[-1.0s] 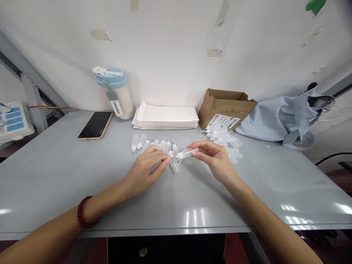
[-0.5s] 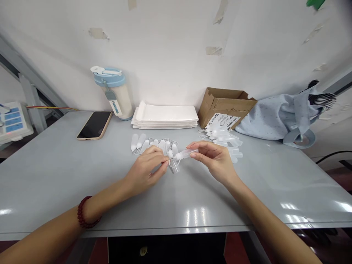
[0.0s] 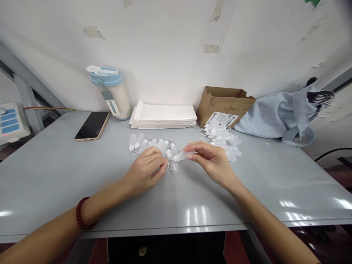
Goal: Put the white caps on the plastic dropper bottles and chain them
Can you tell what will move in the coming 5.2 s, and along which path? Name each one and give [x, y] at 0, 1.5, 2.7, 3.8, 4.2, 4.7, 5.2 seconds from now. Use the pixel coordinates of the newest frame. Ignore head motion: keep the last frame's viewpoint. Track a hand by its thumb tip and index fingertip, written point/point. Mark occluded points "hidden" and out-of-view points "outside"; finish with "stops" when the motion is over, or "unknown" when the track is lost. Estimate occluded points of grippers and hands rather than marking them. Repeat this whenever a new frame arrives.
left hand: [166, 164]/[169, 166] [166, 161]/[168, 168] [164, 162]/[167, 168] [163, 155]/[166, 163] [165, 159]/[166, 167] [167, 161]/[167, 171] [167, 162]/[167, 172]

